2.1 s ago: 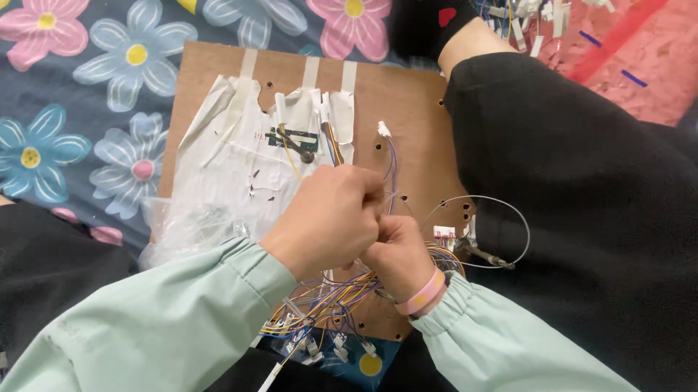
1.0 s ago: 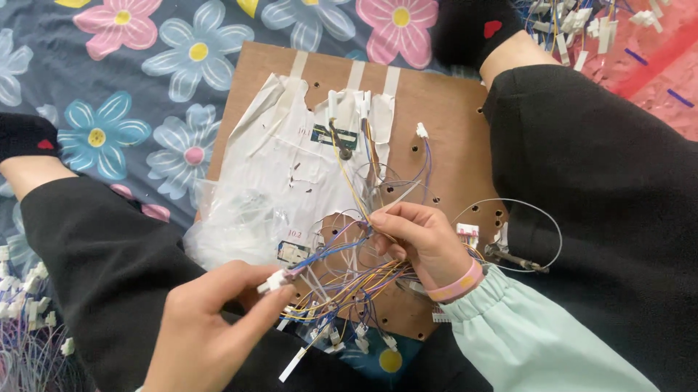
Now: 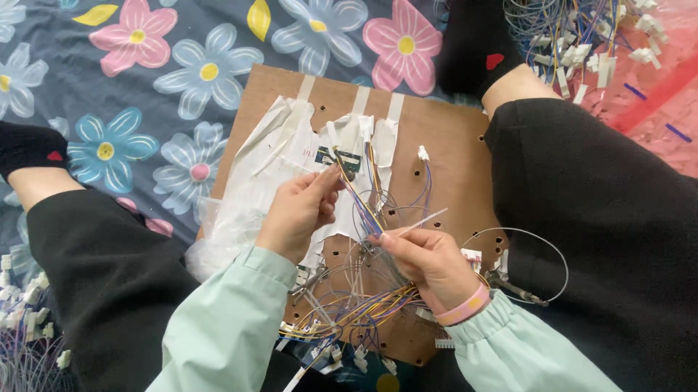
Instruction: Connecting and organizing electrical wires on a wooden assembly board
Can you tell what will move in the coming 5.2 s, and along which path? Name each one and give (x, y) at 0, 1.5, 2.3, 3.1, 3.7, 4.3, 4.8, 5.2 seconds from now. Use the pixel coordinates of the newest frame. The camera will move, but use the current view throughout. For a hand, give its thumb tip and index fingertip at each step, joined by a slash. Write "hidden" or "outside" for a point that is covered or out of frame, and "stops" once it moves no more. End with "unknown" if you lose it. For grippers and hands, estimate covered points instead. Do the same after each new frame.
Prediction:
multicolored wire harness with white connectors: (371, 272) (380, 289) (412, 289) (435, 299) (424, 287) (397, 295) (386, 304) (385, 307)
left hand: (337, 167)/(343, 187) (311, 303)/(319, 281) (386, 358)/(378, 328) (339, 336)/(368, 294) (360, 200)/(372, 168) (303, 201)/(305, 153) (327, 191)/(332, 171) (313, 171)/(315, 170)
right hand: (386, 239)/(378, 242) (391, 352)/(389, 351) (447, 188)/(468, 191) (435, 204)/(429, 201) (440, 224)/(436, 210) (451, 192)/(420, 188) (400, 236)/(384, 218) (415, 278)/(371, 228)

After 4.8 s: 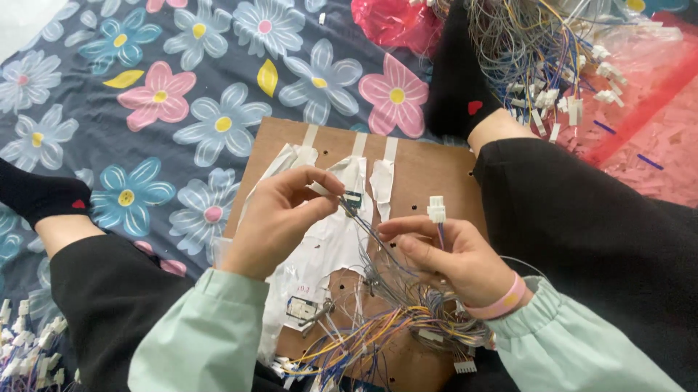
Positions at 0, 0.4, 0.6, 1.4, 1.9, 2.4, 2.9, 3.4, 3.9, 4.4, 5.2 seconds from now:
multicolored wire harness with white connectors: (393, 307) (392, 310) (392, 310) (390, 298) (414, 294) (410, 293) (382, 306) (378, 304) stops
left hand: (336, 205)/(340, 188) (321, 190)/(323, 189) (316, 191)/(324, 173) (390, 214)/(382, 215) (434, 312)/(447, 288) (372, 353)/(395, 327) (334, 348)/(343, 337) (306, 332)/(313, 317) (335, 313)/(332, 292) (319, 297)/(325, 278) (340, 324)/(342, 290)
right hand: (403, 244)/(386, 230) (418, 278)/(377, 236) (409, 275)/(374, 233) (404, 256)/(411, 222) (394, 263)/(384, 232) (427, 268)/(393, 259) (398, 301)/(378, 306) (371, 268)/(368, 266) (383, 247)/(376, 250) (386, 266)/(377, 260) (385, 260)/(376, 249)

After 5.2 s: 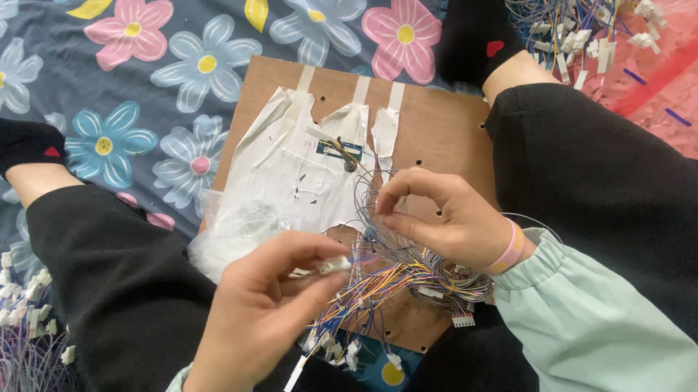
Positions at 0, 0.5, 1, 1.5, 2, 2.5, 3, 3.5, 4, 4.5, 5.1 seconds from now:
multicolored wire harness with white connectors: (382, 268) (386, 252) (390, 271) (371, 270) (367, 261) (361, 257) (358, 256) (373, 240) (376, 243) (372, 241) (371, 236)
left hand: (340, 292)/(343, 257) (410, 287)/(390, 275) (353, 269)/(333, 255) (288, 265)/(297, 274) (282, 281)/(291, 283) (294, 280)/(303, 270) (296, 266)/(293, 255) (372, 258)/(373, 249) (379, 257)/(378, 243) (379, 242)/(370, 265) (376, 245)/(370, 265)
right hand: (391, 225)/(381, 213) (412, 266)/(394, 254) (413, 244)/(395, 237) (381, 240)/(372, 230) (379, 233)/(364, 230) (381, 240)/(375, 236) (384, 240)/(376, 236) (389, 246)/(381, 222) (393, 251)/(377, 234) (401, 274)/(386, 270) (331, 186)/(325, 180)

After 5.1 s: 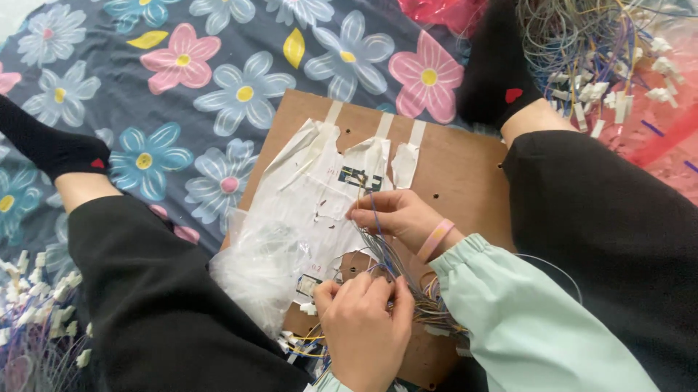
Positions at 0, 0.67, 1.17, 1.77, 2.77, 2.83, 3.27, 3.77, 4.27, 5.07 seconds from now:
multicolored wire harness with white connectors: (395, 272) (401, 282) (398, 285) (407, 285) (414, 291) (413, 291) (392, 318) (384, 321) (396, 312) (384, 298)
left hand: (400, 283)/(393, 302) (398, 283)/(392, 297) (400, 285)/(395, 297) (406, 298)/(405, 288) (409, 274)/(418, 266) (406, 274)/(411, 273) (415, 254)/(404, 256) (415, 267)/(401, 267) (398, 261)/(393, 265) (279, 245)/(276, 244)
right hand: (358, 219)/(352, 212) (415, 272)/(407, 260) (415, 284)/(398, 274) (406, 282)/(396, 279) (415, 276)/(405, 275) (415, 277)/(404, 276) (413, 286)/(401, 273) (419, 281)/(419, 297) (410, 286)/(401, 289) (419, 275)/(403, 279)

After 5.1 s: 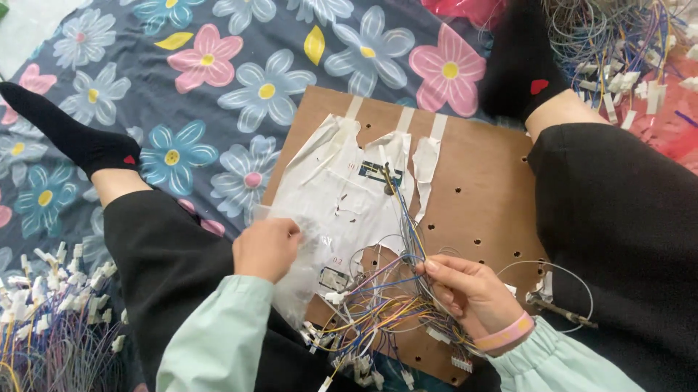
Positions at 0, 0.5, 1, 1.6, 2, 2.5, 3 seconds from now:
multicolored wire harness with white connectors: (398, 289) (400, 285) (413, 284) stops
white zip tie: hidden (281, 221) (381, 264) (384, 275) (388, 275) (406, 265) (410, 258)
left hand: (295, 234)/(292, 232) (299, 221)/(296, 214) (405, 270)/(406, 263) (395, 276)/(395, 271) (401, 273)/(404, 268) (401, 278)/(408, 282) (406, 268)/(407, 273)

